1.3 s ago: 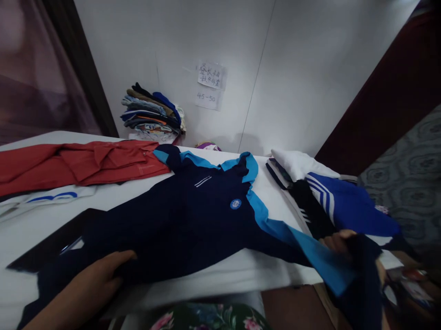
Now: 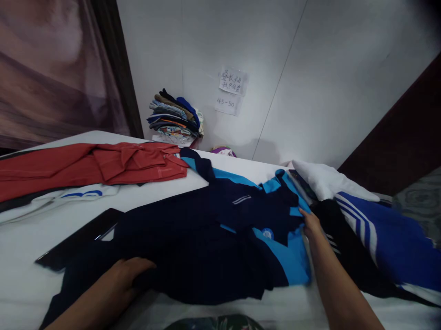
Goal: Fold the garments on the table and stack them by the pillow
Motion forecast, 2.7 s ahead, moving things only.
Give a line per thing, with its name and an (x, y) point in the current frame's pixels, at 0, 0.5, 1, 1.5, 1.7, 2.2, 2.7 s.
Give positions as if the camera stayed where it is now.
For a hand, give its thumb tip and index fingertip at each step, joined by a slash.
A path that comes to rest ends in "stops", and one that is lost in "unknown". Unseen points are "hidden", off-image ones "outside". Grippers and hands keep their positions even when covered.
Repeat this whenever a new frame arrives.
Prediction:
navy and light-blue long-sleeve shirt: (200, 240) (201, 252) (202, 247) (200, 235) (204, 235) (207, 233) (207, 239)
left hand: (132, 293)/(162, 275) (146, 216)/(144, 210) unknown
right hand: (298, 206)/(297, 204) (303, 222)/(313, 212) (264, 196)/(263, 190) (264, 187)/(264, 186) (263, 191)/(262, 189) (261, 216)/(259, 209) (285, 272)/(281, 255)

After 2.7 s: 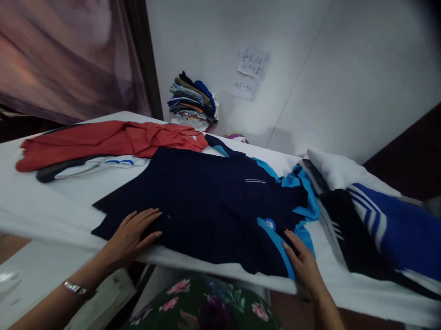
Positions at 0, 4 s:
navy and light-blue long-sleeve shirt: (217, 209) (207, 196)
left hand: (161, 234)/(163, 214) (115, 190)/(116, 185)
right hand: (284, 244)/(283, 232) (357, 198)/(420, 183)

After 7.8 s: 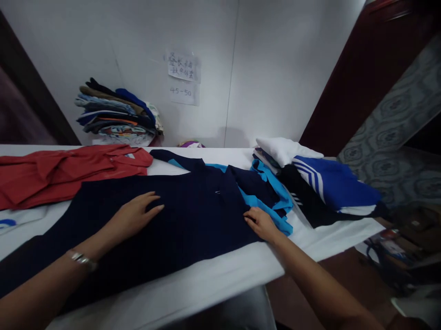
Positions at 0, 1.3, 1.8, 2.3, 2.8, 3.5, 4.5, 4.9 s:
navy and light-blue long-sleeve shirt: (176, 220) (197, 214) (183, 216) (174, 223) (176, 220) (180, 221) (180, 216) (180, 216)
right hand: (248, 217)/(242, 216) (250, 213)/(245, 209) (252, 215)/(245, 211) (259, 227)/(253, 225) (280, 238)/(273, 230) (273, 213)/(268, 212) (282, 211)/(281, 200) (282, 197)/(285, 187)

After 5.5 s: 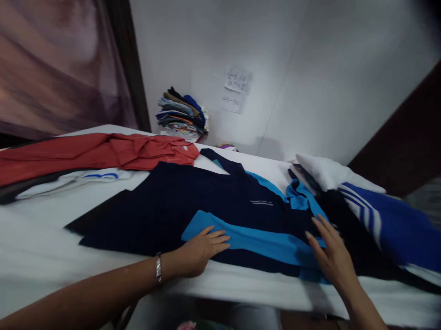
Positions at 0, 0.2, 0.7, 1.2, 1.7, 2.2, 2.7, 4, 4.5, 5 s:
navy and light-blue long-sleeve shirt: (220, 215) (220, 215) (220, 215) (220, 215) (221, 215) (217, 219) (207, 212) (207, 212) (210, 220) (206, 216)
left hand: (204, 257)/(232, 249) (211, 267)/(224, 241) (187, 224)/(192, 219) (188, 220)/(189, 206) (158, 180)/(147, 179) (152, 179)/(148, 181) (212, 208)/(213, 195) (216, 231)/(222, 213) (214, 235)/(222, 213) (214, 236)/(222, 213)
right hand: (308, 236)/(309, 218) (270, 258)/(266, 237) (251, 258)/(247, 234) (249, 260)/(245, 235) (251, 261)/(245, 237) (247, 260)/(243, 234) (234, 260)/(234, 227) (246, 190)/(248, 180) (236, 164)/(238, 169) (223, 177)/(223, 176)

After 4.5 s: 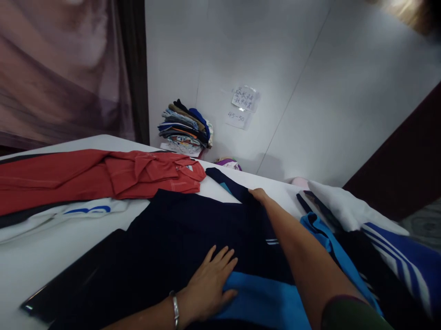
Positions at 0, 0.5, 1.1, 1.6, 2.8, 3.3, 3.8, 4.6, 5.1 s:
navy and light-blue long-sleeve shirt: (220, 261) (219, 261) (220, 258) (220, 260) (227, 274) (227, 281) (219, 272) stops
left hand: (234, 296)/(241, 261) (235, 298)/(241, 260) (240, 297)/(243, 256) (237, 297)/(243, 259) (184, 207)/(187, 207) (167, 233)/(175, 234) (165, 249)/(173, 243) (173, 217)/(162, 212) (172, 208)/(163, 210)
right hand: (248, 190)/(249, 195) (236, 207)/(235, 205) (228, 193)/(232, 191) (279, 157)/(278, 159) (406, 230)/(398, 219) outside/(426, 298) unknown

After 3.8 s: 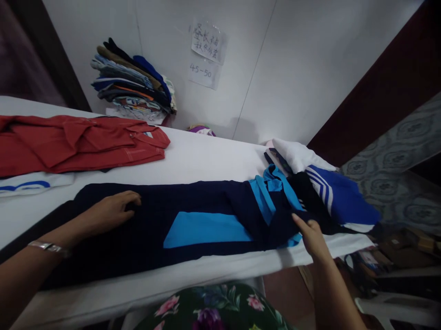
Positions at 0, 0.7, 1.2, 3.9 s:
left hand: (129, 212)/(138, 207) (132, 184)/(120, 182) (129, 176)/(121, 180) (161, 191)/(158, 180)

